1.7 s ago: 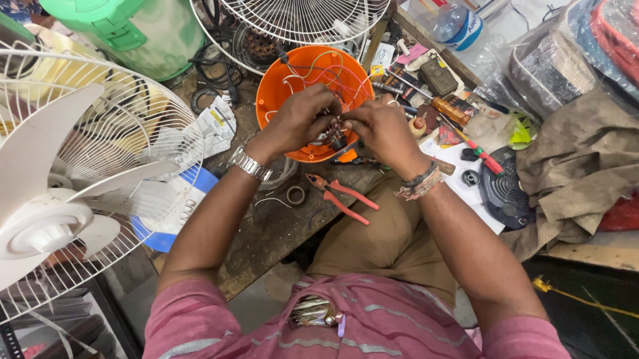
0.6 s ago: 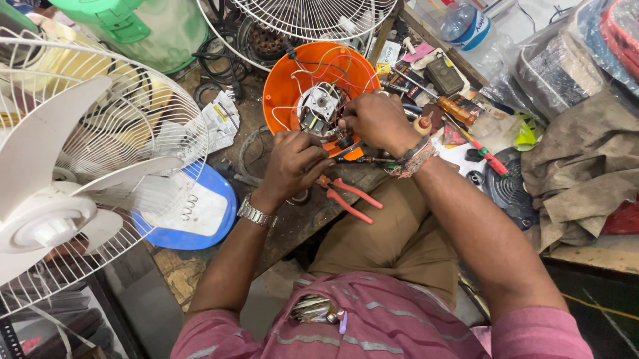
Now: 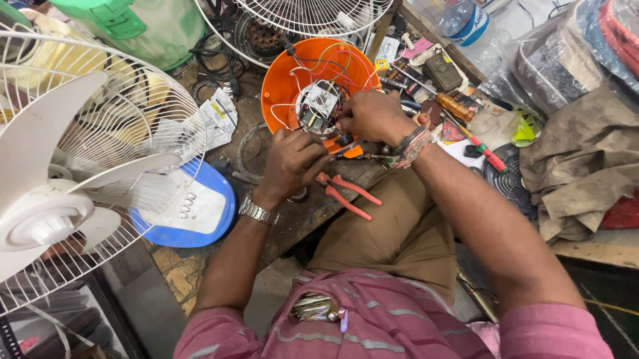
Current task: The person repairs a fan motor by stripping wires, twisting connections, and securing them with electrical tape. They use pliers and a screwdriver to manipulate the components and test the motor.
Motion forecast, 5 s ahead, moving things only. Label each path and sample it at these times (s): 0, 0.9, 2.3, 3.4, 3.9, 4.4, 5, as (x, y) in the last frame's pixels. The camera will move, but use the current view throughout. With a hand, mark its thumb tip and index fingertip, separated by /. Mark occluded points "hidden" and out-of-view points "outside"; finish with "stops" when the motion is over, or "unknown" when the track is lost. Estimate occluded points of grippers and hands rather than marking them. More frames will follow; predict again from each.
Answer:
left hand: (330, 160)/(322, 154) (328, 166)/(318, 161) (330, 166)/(318, 161) (331, 165)/(319, 159) (336, 162)/(327, 159) (338, 160)/(329, 158) (341, 156)/(335, 152)
right hand: (342, 129)/(345, 121) (342, 132)/(342, 125) (342, 129)/(339, 124) (346, 118)/(349, 117) (352, 124)/(365, 121) (358, 128)/(357, 124) (348, 111)/(357, 114)

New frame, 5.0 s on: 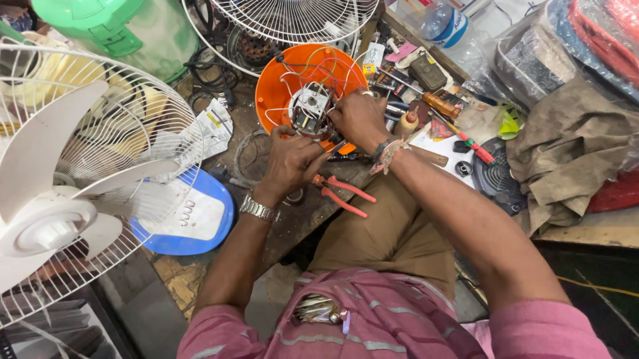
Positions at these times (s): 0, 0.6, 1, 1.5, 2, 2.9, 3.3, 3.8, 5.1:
orange motor housing with motor and wires: (312, 99) (303, 100) (305, 102) (324, 114) (340, 123) (333, 117) (329, 114) (323, 116) (340, 121)
black-handled screwdriver: (359, 156) (359, 156) (348, 158) (436, 135) (427, 125) (400, 169) (429, 161) (369, 175) (425, 148)
left hand: (328, 158)/(323, 154) (318, 168)/(308, 156) (324, 167)/(318, 157) (329, 177)/(327, 176) (335, 184)/(334, 185) (333, 183)/(332, 181) (332, 178)/(325, 180) (327, 181)/(322, 176) (335, 184)/(330, 184)
right hand: (334, 114)/(343, 117) (368, 161)/(363, 151) (359, 163)/(360, 161) (436, 169)/(434, 149) (400, 142)/(410, 139) (368, 171)/(374, 166) (399, 159)/(397, 161) (395, 183)/(388, 173) (384, 155)/(392, 151)

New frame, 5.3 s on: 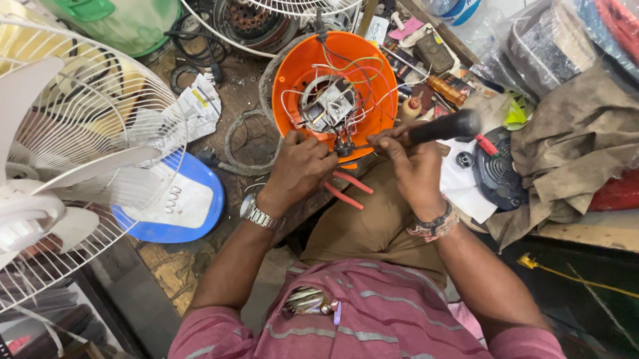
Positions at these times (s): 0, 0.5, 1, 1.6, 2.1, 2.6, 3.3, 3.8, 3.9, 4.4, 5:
orange motor housing with motor and wires: (335, 97) (334, 96) (324, 90) (307, 80) (307, 78) (307, 80) (308, 80) (308, 80) (304, 78) (305, 83) (305, 83)
red-handled pliers: (343, 185) (343, 185) (343, 185) (343, 185) (343, 185) (343, 185) (343, 185) (343, 185) (343, 185) (343, 185) (318, 179)
black-handled screwdriver: (429, 131) (425, 120) (387, 194) (371, 167) (353, 150) stops
short red wire piece: hidden hidden hidden hidden hidden hidden hidden hidden (403, 170) (330, 168) (260, 181)
left hand: (332, 165)/(327, 165) (331, 163)/(325, 167) (329, 159)/(324, 158) (318, 151)/(316, 142) (323, 147)/(319, 141) (324, 149)/(319, 142) (326, 148)/(319, 144) (325, 150)/(319, 143) (322, 152)/(320, 137) (306, 188)/(312, 183) (258, 183)/(264, 182)
right hand: (387, 138)/(395, 134) (381, 128)/(388, 125) (364, 166)/(355, 167) (399, 173)/(391, 160) (356, 120)/(354, 112) (338, 104)/(346, 105) (356, 93)/(362, 90) (427, 131)/(428, 130) (430, 168)/(427, 167) (354, 167)/(350, 165) (335, 196)/(332, 171)

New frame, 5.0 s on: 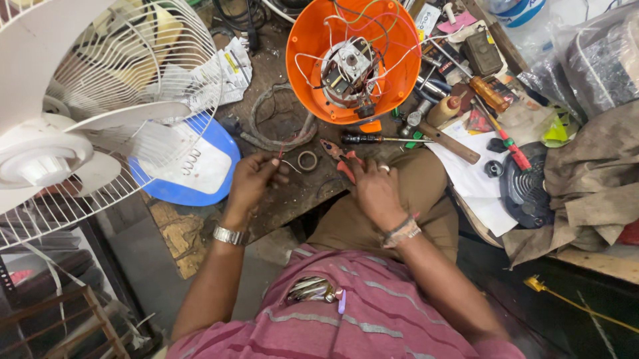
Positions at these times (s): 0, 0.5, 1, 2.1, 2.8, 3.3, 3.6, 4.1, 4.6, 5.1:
red-handled pliers: (344, 163) (320, 177) (316, 166) (324, 167) (316, 166) (323, 165) (320, 166) (320, 170) (326, 168) (330, 183)
short red wire piece: (281, 157) (284, 137) (299, 148) (298, 146) (304, 151) (306, 150) (302, 149) (302, 151) stops
left hand: (278, 159)/(283, 159) (273, 148)/(279, 148) (282, 156)/(289, 159) (279, 155)/(287, 150) (298, 150)/(300, 151) (295, 150)/(300, 154) (297, 149)/(302, 154) (299, 154)/(306, 158) (302, 156)/(301, 159) (293, 156)/(300, 163)
right hand: (353, 185)/(354, 158) (321, 205)/(323, 199) (318, 191)/(318, 179) (325, 184)/(324, 177) (323, 192)/(325, 182) (329, 190)/(326, 173) (328, 195)/(329, 179) (328, 196)/(324, 163) (334, 189)/(333, 174) (348, 195)/(339, 204)

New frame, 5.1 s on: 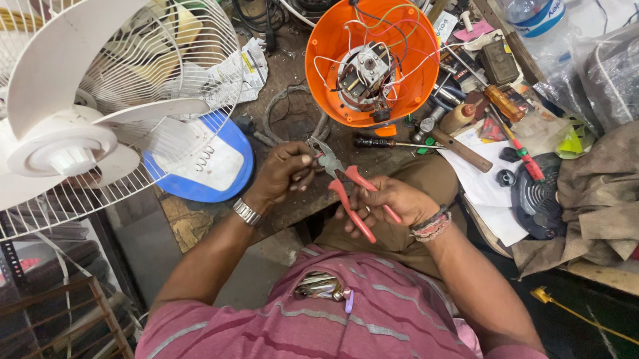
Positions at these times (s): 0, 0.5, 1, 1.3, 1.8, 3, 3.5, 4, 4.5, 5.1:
red-handled pliers: (346, 182) (340, 171) (355, 175) (354, 168) (354, 161) (364, 169) stops
short red wire piece: (318, 156) (323, 155) (328, 154) (330, 153) (336, 168) (336, 168) hidden hidden hidden hidden
left hand: (308, 156)/(314, 163) (315, 156)/(317, 162) (318, 161)/(323, 169) (317, 158)/(327, 151) (323, 165)/(323, 159) (315, 159)/(317, 159) (328, 156)/(332, 155) (344, 158)/(348, 158) (348, 161)/(351, 159) (357, 151)/(359, 145)
right hand: (360, 196)/(351, 206) (344, 202)/(344, 181) (367, 188)/(355, 194) (358, 195)/(357, 175) (357, 177)/(358, 158) (376, 157)/(373, 152) (361, 172)/(358, 162) (362, 165)/(361, 153) (361, 165)/(364, 156) (442, 120)/(443, 112)

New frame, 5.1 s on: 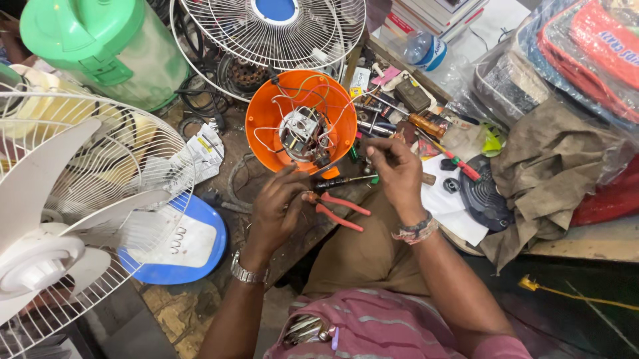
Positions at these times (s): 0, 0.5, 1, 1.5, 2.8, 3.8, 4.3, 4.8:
orange motor housing with motor and wires: (301, 123) (301, 123) (292, 124) (291, 131) (289, 131) (293, 130) stops
left hand: (304, 196)/(304, 190) (294, 190)/(297, 186) (284, 176)/(289, 170) (306, 182)/(308, 177) (255, 180)/(255, 175) (254, 180)/(255, 176) (254, 181)/(256, 179) (260, 181)/(259, 177)
right hand: (371, 151)/(370, 144) (382, 85)/(379, 79) (388, 161)/(388, 155) (326, 124)/(324, 106) (281, 107)/(276, 101) (281, 90)/(285, 95) (287, 83)/(289, 89) (307, 77)/(302, 82)

